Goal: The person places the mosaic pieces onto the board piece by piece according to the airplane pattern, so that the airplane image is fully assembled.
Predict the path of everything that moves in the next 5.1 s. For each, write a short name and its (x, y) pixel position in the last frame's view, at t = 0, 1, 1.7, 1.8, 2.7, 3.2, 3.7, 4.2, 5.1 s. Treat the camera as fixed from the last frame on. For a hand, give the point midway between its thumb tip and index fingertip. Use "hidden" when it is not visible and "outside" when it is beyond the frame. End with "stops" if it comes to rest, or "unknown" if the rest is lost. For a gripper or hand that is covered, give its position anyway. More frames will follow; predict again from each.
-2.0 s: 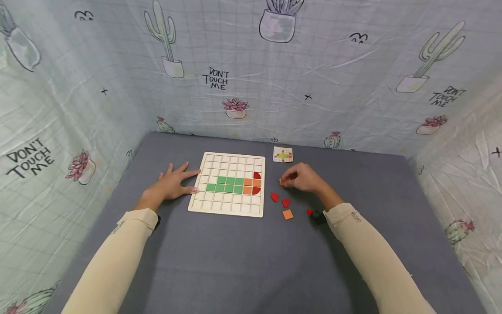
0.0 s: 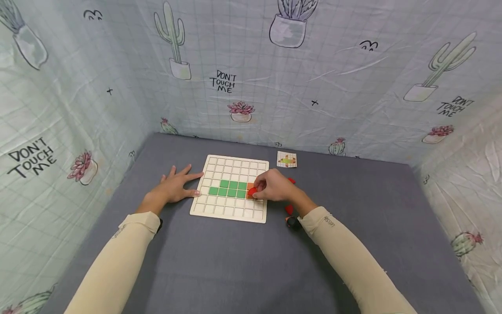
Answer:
red quarter-circle tile: (252, 192) (233, 186) (226, 184) (225, 184) (218, 182) stops
right hand: (253, 194) (234, 189) (225, 187) (224, 186) (218, 185) (217, 184) (216, 184) (217, 182) (278, 175)

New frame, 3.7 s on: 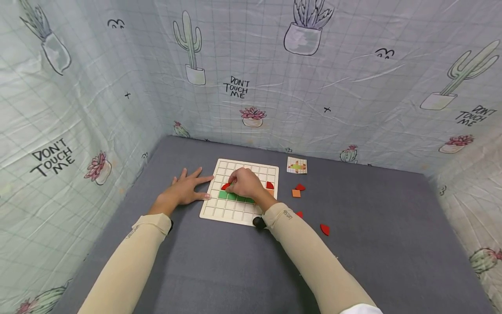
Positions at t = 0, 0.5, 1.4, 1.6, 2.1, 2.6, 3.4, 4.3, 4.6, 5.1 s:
red quarter-circle tile: (300, 188) (300, 188) (300, 188) (300, 188) (300, 187) (299, 184) (298, 183) (294, 183) (287, 185) (272, 187)
right hand: (225, 189) (226, 187) (288, 182) (298, 186) (298, 188) (298, 184) (299, 184) (294, 187) (287, 187) (274, 189)

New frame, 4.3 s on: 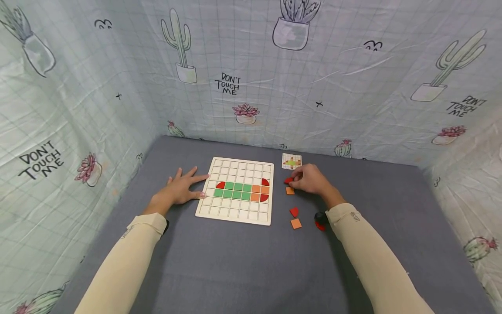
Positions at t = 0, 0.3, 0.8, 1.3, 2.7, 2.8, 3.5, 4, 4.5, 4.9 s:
red quarter-circle tile: (289, 180) (282, 181) (267, 184) (255, 186) (224, 191) (222, 191) (213, 191) (210, 191) stops
right hand: (289, 183) (282, 184) (269, 186) (255, 189) (224, 193) (223, 193) (213, 193) (210, 193) stops

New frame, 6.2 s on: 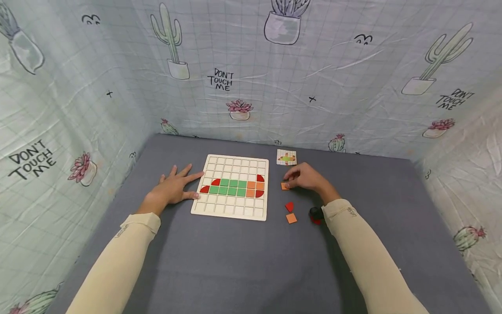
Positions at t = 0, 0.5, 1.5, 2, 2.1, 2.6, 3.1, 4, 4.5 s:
orange square tile: (285, 186) (284, 186) (269, 180) (261, 179) (259, 179) (252, 178) (246, 177) (239, 176) (236, 175)
right hand: (283, 183) (285, 188) (270, 184) (262, 182) (260, 182) (253, 181) (247, 179) (239, 178) (236, 179)

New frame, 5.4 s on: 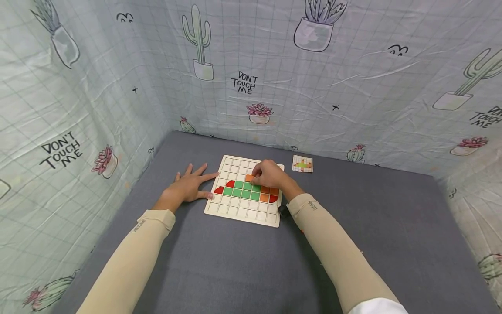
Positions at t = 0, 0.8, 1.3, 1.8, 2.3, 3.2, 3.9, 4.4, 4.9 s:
red quarter-circle tile: (330, 232) (330, 232) (330, 232) (330, 232) (330, 232) (329, 230) (317, 215) (300, 202) (289, 193)
right hand: (249, 181) (250, 178) (266, 183) (285, 197) (305, 214) (327, 231) (318, 218) (301, 205) (289, 197)

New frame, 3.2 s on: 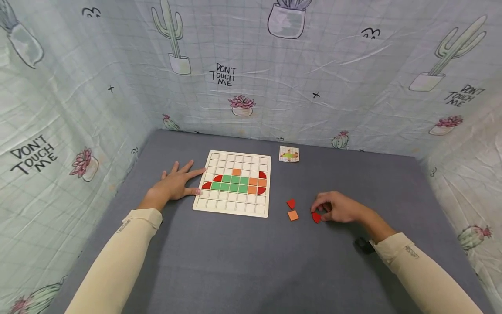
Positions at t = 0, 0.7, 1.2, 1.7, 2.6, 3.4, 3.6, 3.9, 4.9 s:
red quarter-circle tile: (316, 216) (304, 203) (287, 191) (275, 183) (260, 176) (252, 171) (250, 169) (249, 167) (242, 163)
right hand: (315, 217) (305, 205) (288, 194) (276, 187) (262, 179) (253, 174) (251, 172) (250, 170) (243, 166)

